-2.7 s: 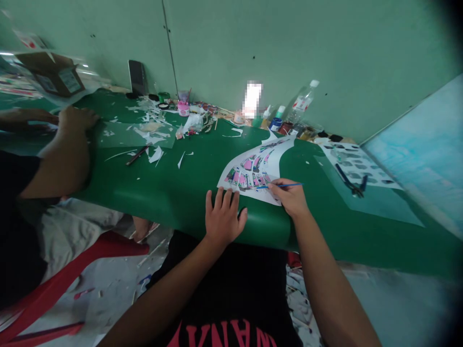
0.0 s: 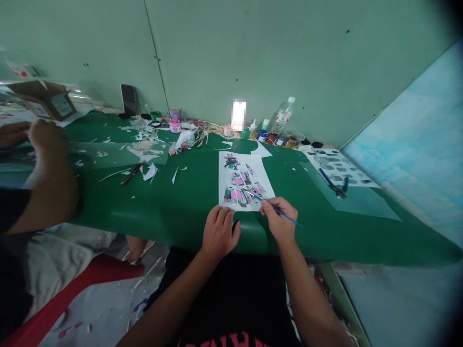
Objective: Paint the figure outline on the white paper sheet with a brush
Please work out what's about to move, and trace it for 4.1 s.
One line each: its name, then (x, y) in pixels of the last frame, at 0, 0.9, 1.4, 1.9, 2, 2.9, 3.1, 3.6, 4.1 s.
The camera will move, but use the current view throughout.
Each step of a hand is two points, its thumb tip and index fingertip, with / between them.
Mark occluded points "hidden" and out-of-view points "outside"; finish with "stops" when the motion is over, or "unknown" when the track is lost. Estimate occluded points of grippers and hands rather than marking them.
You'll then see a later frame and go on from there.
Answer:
blue paintbrush: (279, 211) (263, 215) stops
right hand: (262, 201)/(262, 203) (243, 210)/(247, 211) stops

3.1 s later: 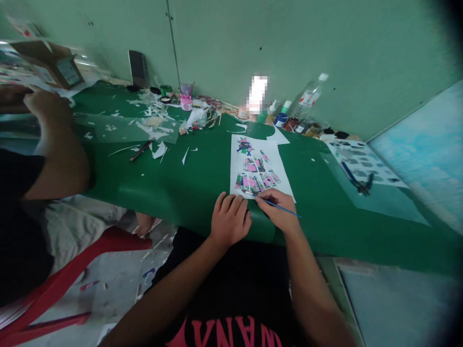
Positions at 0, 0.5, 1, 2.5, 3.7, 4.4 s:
blue paintbrush: (276, 206) (276, 206) (277, 208) (281, 207) (287, 193) (286, 193)
right hand: (257, 198)/(258, 199) (257, 199)/(257, 200) (256, 200)/(258, 201) (260, 199)/(261, 201) (263, 192)/(262, 193) (263, 191)/(262, 193)

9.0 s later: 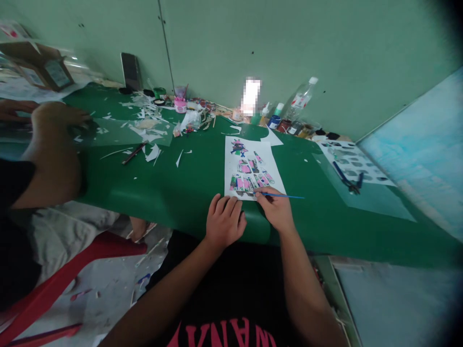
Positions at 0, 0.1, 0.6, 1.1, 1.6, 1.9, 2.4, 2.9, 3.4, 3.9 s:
blue paintbrush: (279, 196) (279, 196) (278, 196) (281, 196) (279, 196) (279, 196) (276, 195) (298, 205) (303, 186) (307, 154)
left hand: (243, 214)/(244, 202) (244, 214)/(243, 203) (243, 214)/(244, 203) (243, 214)/(244, 203) (243, 214)/(244, 203) (243, 214)/(244, 202) (243, 214)/(244, 202) (242, 214)/(243, 203) (233, 208)/(233, 199) (233, 207)/(234, 199)
right hand: (258, 193)/(254, 193) (258, 193)/(255, 193) (258, 193)/(255, 193) (258, 194)/(255, 194) (258, 193)/(255, 194) (258, 194)/(254, 194) (255, 194)/(251, 194) (285, 195)/(282, 187) (302, 189)/(306, 167) (302, 154)/(297, 144)

